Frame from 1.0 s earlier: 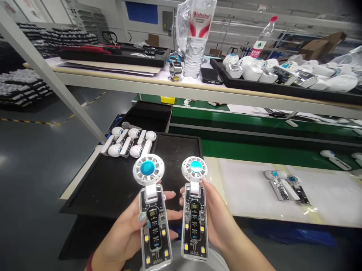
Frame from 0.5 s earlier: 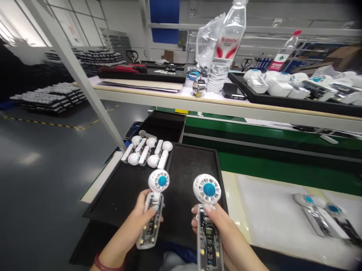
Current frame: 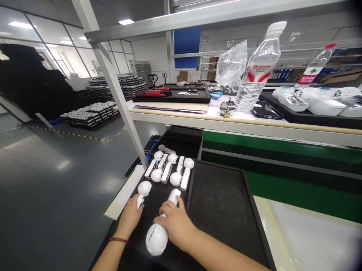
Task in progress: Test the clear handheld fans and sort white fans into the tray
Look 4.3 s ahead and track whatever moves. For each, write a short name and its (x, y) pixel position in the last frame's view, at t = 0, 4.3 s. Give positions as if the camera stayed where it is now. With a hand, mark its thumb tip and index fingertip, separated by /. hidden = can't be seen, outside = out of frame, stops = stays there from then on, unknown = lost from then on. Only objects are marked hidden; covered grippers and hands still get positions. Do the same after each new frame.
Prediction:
left hand: (141, 204)/(141, 196) outside/(346, 257)
right hand: (162, 223)/(154, 224) outside/(345, 248)

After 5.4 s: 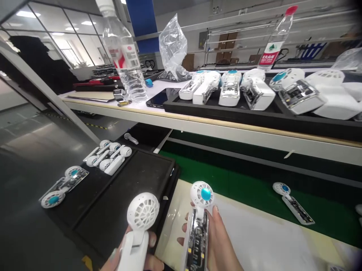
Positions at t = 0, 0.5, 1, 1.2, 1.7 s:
clear handheld fan with white head: hidden (92, 221) (58, 211) (45, 212) (62, 212)
clear handheld fan with white head: (199, 228) (119, 230) (87, 222) (73, 220) (60, 216)
right hand: (213, 204)/(191, 209) (131, 205)/(125, 205) (102, 197)/(94, 200) (89, 197)/(82, 199) (77, 193)/(74, 192)

